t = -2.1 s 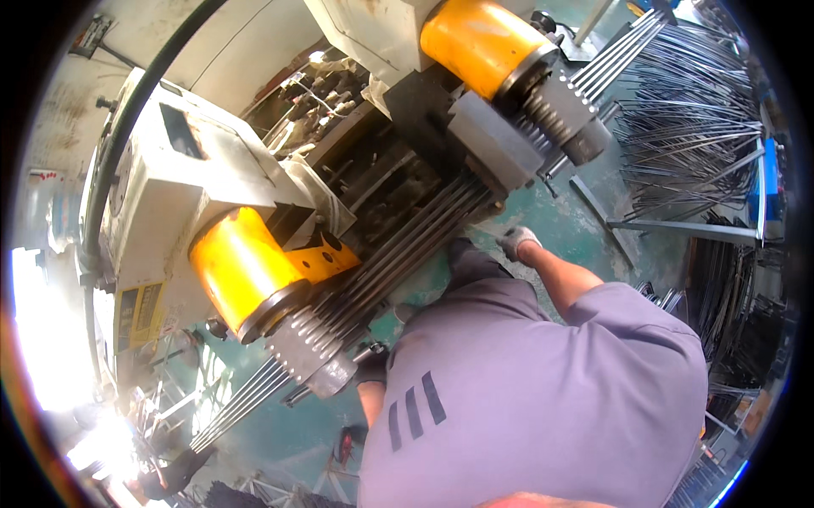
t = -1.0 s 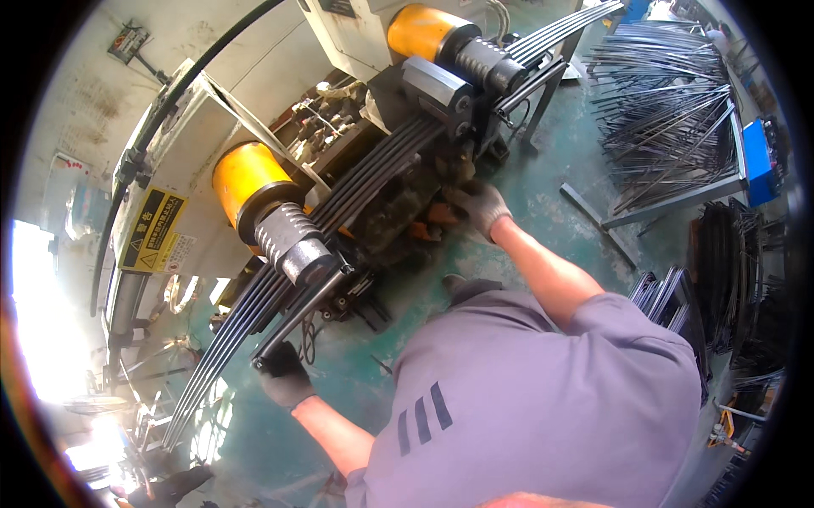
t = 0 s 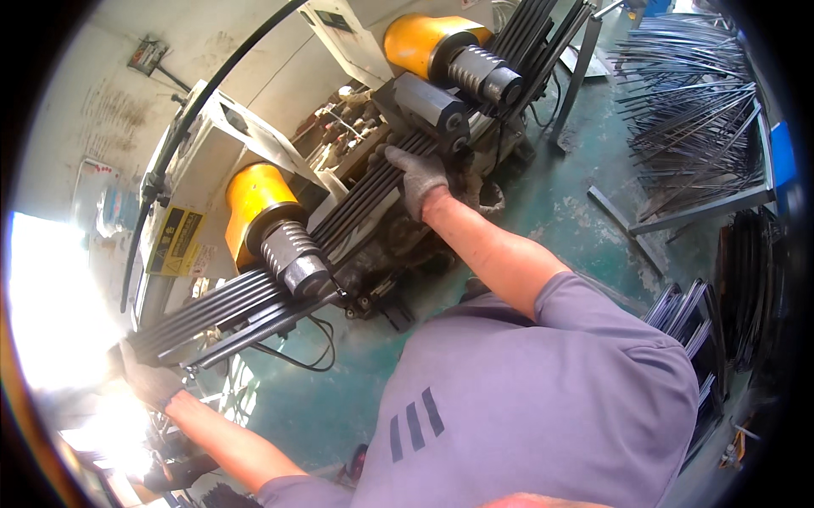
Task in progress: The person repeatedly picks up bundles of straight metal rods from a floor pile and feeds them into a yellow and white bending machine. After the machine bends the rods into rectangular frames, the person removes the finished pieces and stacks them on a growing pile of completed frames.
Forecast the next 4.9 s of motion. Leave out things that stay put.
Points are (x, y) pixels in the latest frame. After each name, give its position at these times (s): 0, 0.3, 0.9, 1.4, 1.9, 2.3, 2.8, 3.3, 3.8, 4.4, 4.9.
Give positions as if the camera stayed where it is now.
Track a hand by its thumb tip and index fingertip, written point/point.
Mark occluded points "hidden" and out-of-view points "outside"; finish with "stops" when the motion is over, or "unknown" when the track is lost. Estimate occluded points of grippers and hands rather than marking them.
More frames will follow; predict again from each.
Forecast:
bundle of metal rods: (371, 193) (374, 188) (369, 193) (365, 193) (368, 188) (360, 196) (354, 222) (369, 205) (375, 202) (431, 304) (338, 465)
left hand: (123, 345)/(130, 330) (103, 281)/(115, 268) (121, 191)/(111, 183) (94, 171)/(92, 175) (100, 154)/(98, 161) (77, 200)/(89, 186) (118, 255)/(117, 236) (125, 234)/(136, 243) (122, 228)/(135, 245) (235, 472)/(227, 464) outside
right hand: (389, 149)/(387, 147) (396, 148)/(392, 144) (396, 151)/(394, 145) (396, 151)/(397, 139) (401, 147)/(404, 135) (396, 157)/(398, 143) (401, 169)/(397, 160) (415, 156)/(403, 156) (414, 154)/(404, 155) (457, 173)/(449, 193) (264, 366)/(282, 366)

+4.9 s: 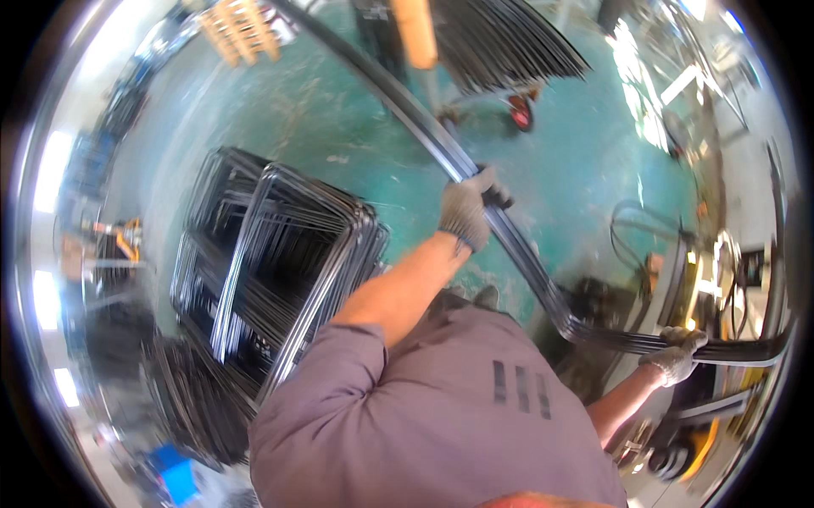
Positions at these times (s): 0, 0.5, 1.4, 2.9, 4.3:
bundle of metal rods: (655, 345) (447, 92) (262, 150) hidden hidden
left hand: (491, 171)/(488, 170) (279, 226)/(280, 228) (242, 253)/(239, 254) (391, 172)/(390, 171) (465, 49)/(475, 55)
right hand: (700, 327)/(685, 334) (439, 77)/(444, 77) (259, 159)/(268, 158) (487, 77)/(503, 79) (562, 299)/(570, 305)

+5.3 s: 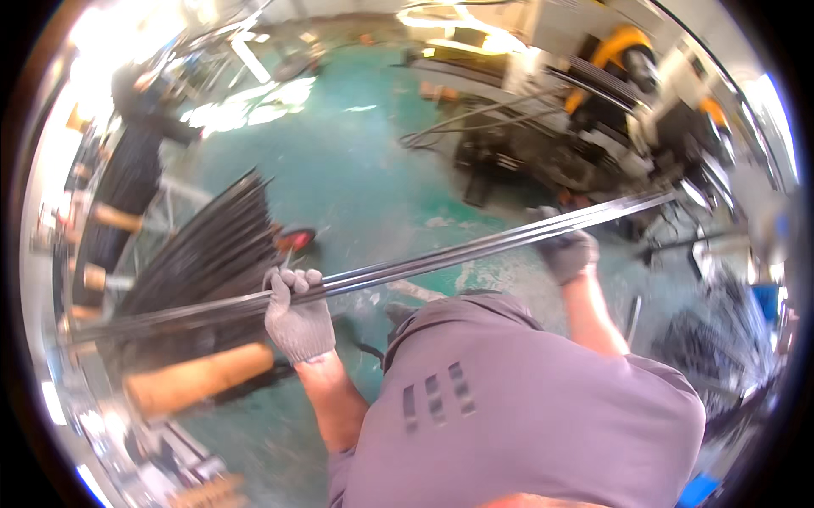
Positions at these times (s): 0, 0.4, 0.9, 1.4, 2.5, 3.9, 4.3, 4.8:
bundle of metal rods: (426, 263) (514, 212) (532, 178) (543, 186) (532, 229) (612, 109) (622, 114) (603, 107)
left hand: (272, 279)/(278, 274) (303, 235)/(299, 210) (206, 136)/(187, 131) (148, 168)/(143, 168) (172, 203)/(172, 188) (460, 40)/(468, 45) (455, 32)/(467, 36) (499, 48)/(503, 53)
right hand: (565, 226)/(551, 209) (595, 188)/(592, 188) (590, 177)/(587, 175) (601, 163)/(596, 163) (588, 211)/(575, 215) (668, 133)/(661, 138) (675, 134)/(666, 138) (652, 126)/(647, 133)

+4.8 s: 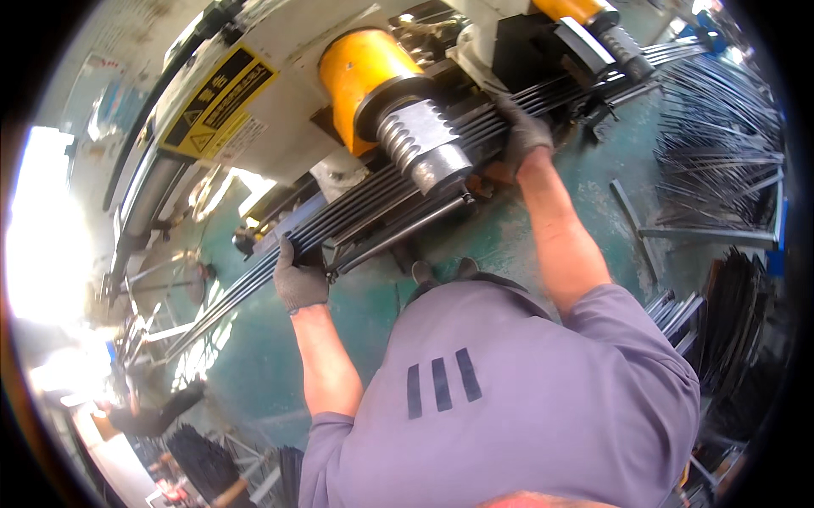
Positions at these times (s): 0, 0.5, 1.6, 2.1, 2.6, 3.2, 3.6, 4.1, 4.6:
bundle of metal rods: (426, 159) (403, 180) (379, 206) (400, 190) (474, 140) stops
left hand: (279, 240)/(287, 226) (255, 268)/(263, 253) (184, 355)/(187, 349) (185, 347)/(187, 341) (216, 342)/(203, 332) (374, 300)/(376, 292) (375, 275)/(375, 273) (426, 276)/(426, 274) (385, 292)/(386, 292)
right hand: (501, 98)/(500, 99) (534, 83)/(528, 90) (541, 237)/(536, 249) (495, 258)/(498, 266) (516, 273)/(515, 282) (544, 234)/(547, 241) (552, 254)/(555, 263) (548, 189)/(552, 197) (550, 249)/(553, 256)

